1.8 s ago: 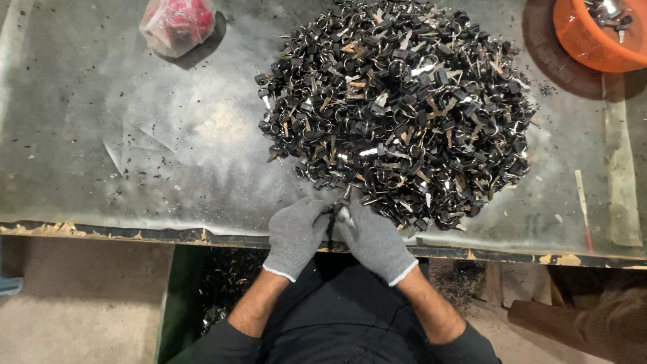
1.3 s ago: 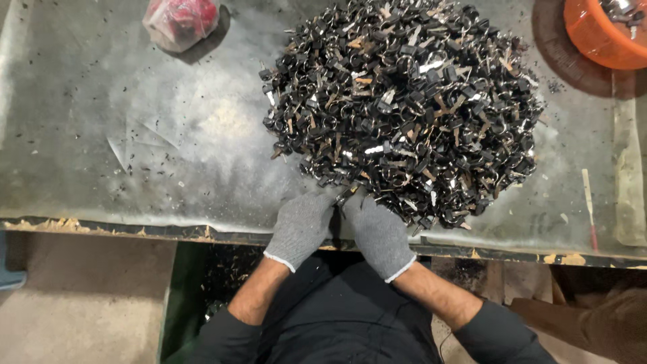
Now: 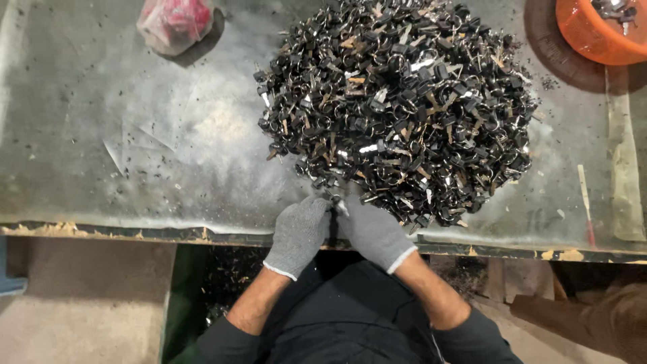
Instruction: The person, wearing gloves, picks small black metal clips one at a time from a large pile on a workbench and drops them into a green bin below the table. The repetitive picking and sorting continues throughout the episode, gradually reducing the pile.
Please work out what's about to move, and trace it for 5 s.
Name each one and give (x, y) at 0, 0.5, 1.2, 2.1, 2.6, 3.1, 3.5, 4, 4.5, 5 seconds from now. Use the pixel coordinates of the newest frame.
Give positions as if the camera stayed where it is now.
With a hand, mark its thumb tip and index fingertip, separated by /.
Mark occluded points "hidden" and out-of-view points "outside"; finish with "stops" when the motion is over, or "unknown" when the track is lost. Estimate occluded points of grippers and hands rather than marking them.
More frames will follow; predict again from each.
small metal scraper blade: (342, 206) (339, 207) hidden (344, 208) (341, 229) (350, 213) (342, 212) (342, 216) (348, 210) (340, 212)
left hand: (325, 217)/(327, 205) (326, 215)/(328, 204) (321, 219)/(330, 201) (326, 219)/(324, 220) (317, 213)/(319, 198) (326, 214)/(319, 192) (325, 214)/(324, 206) stops
right hand: (339, 223)/(351, 190) (348, 214)/(358, 182) (339, 221)/(344, 193) (346, 221)/(359, 191) (343, 240)/(351, 228) (349, 225)/(362, 220) (341, 223)/(356, 181) (349, 220)/(358, 186) (340, 224)/(348, 205) (350, 218)/(352, 187)

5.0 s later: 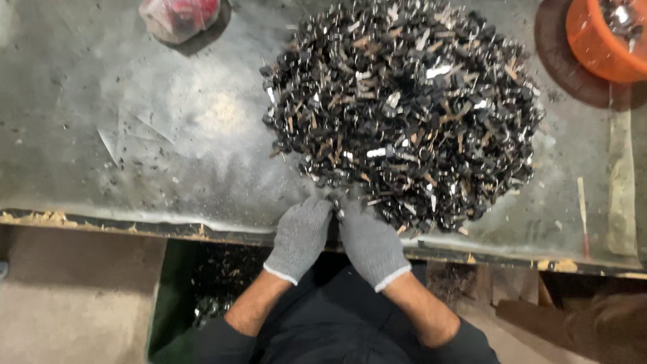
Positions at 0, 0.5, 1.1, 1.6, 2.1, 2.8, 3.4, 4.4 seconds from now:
black-headed keys on a ring: hidden hidden hidden hidden (324, 182) (336, 200) stops
left hand: (323, 218)/(327, 206) (322, 219)/(333, 199) (323, 219)/(317, 219) (330, 220)/(323, 225) (328, 192)/(327, 180) (322, 212)/(317, 201) (322, 216)/(327, 191) (324, 217)/(326, 211)
right hand: (349, 220)/(353, 189) (346, 224)/(349, 207) (352, 227)/(355, 218) (347, 218)/(360, 199) (345, 228)/(354, 206) (343, 229)/(353, 217) stops

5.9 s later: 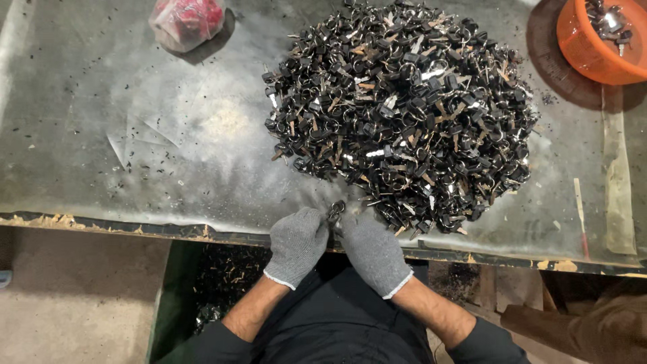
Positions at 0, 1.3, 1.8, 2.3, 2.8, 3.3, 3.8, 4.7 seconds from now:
small metal scraper blade: (339, 223) (333, 233) (347, 214) (349, 208) (342, 212) (337, 214) (338, 221) (351, 215)
left hand: (324, 223)/(321, 222) (324, 213)/(340, 196) (328, 219)/(329, 206) (326, 221)/(329, 210) (328, 218)/(332, 207) (322, 220)/(331, 201) (326, 227)/(320, 224) outside
right hand: (347, 229)/(352, 204) (335, 248)/(343, 233) (344, 226)/(354, 213) (345, 223)/(355, 200) (345, 222)/(357, 187) (331, 228)/(336, 215) (344, 233)/(356, 217) (348, 226)/(359, 209)

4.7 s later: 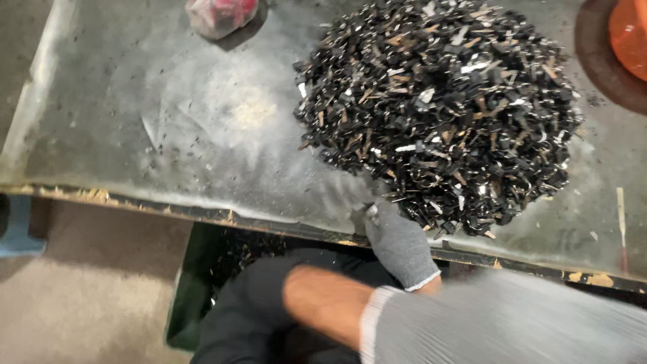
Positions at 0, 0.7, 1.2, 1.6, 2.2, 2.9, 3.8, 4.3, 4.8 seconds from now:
small metal scraper blade: (372, 210) (365, 206) (389, 211) (363, 209) (364, 238) (359, 247) (364, 242) (362, 240) (366, 244)
right hand: (368, 221)/(380, 205) (359, 218)/(368, 197) (370, 215)/(380, 200) (356, 218)/(362, 197) (358, 247)/(367, 229) (350, 258)/(360, 245) (353, 251)/(362, 237) (351, 251)/(361, 235) (356, 248)/(363, 224)

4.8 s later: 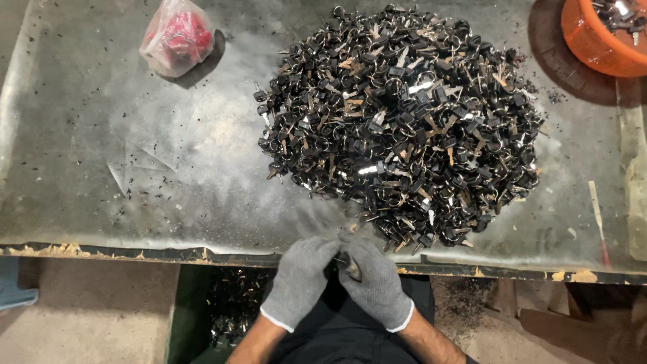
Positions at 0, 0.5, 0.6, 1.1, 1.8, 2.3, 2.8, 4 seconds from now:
small metal scraper blade: (349, 265) (354, 222) (352, 229) (339, 228) (344, 227) (345, 220) (342, 237) (349, 239)
black-headed keys on a ring: (341, 258) (342, 218) (337, 222) (336, 220) (341, 216) (334, 217) (340, 227) hidden
left hand: (324, 261)/(332, 235) (327, 234)/(327, 221) (329, 231)/(318, 211) (327, 234)/(329, 224) (326, 237)/(328, 215) (321, 233)/(321, 212) (328, 240)/(323, 241) (333, 232)/(323, 199)
right hand: (339, 269)/(343, 245) (350, 232)/(357, 212) (346, 244)/(356, 225) (345, 235)/(353, 232) (347, 240)/(358, 225) (339, 237)/(349, 222) (348, 244)/(358, 237) (348, 252)/(359, 237)

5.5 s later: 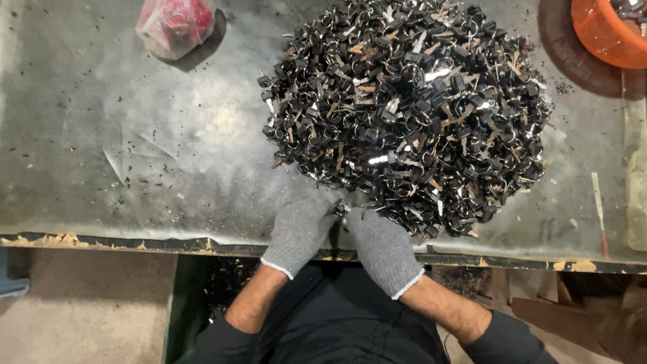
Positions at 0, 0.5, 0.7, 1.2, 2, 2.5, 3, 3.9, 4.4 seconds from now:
small metal scraper blade: hidden hidden hidden (348, 230) (350, 220) (347, 213) (350, 207) (347, 226) (349, 220)
left hand: (334, 219)/(329, 208) (333, 224)/(333, 208) (333, 223)/(335, 205) (333, 221)/(321, 192) (333, 226)/(333, 217) (332, 224)/(333, 211) (332, 228)/(328, 202) (331, 228)/(329, 225) (330, 227)/(330, 222)
right hand: (362, 228)/(362, 212) (360, 228)/(362, 222) (356, 226)/(360, 222) (349, 235)/(361, 215) (348, 230)/(359, 203) (350, 229)/(362, 211) (344, 226)/(351, 206) (345, 238)/(355, 224) (356, 231)/(365, 222)

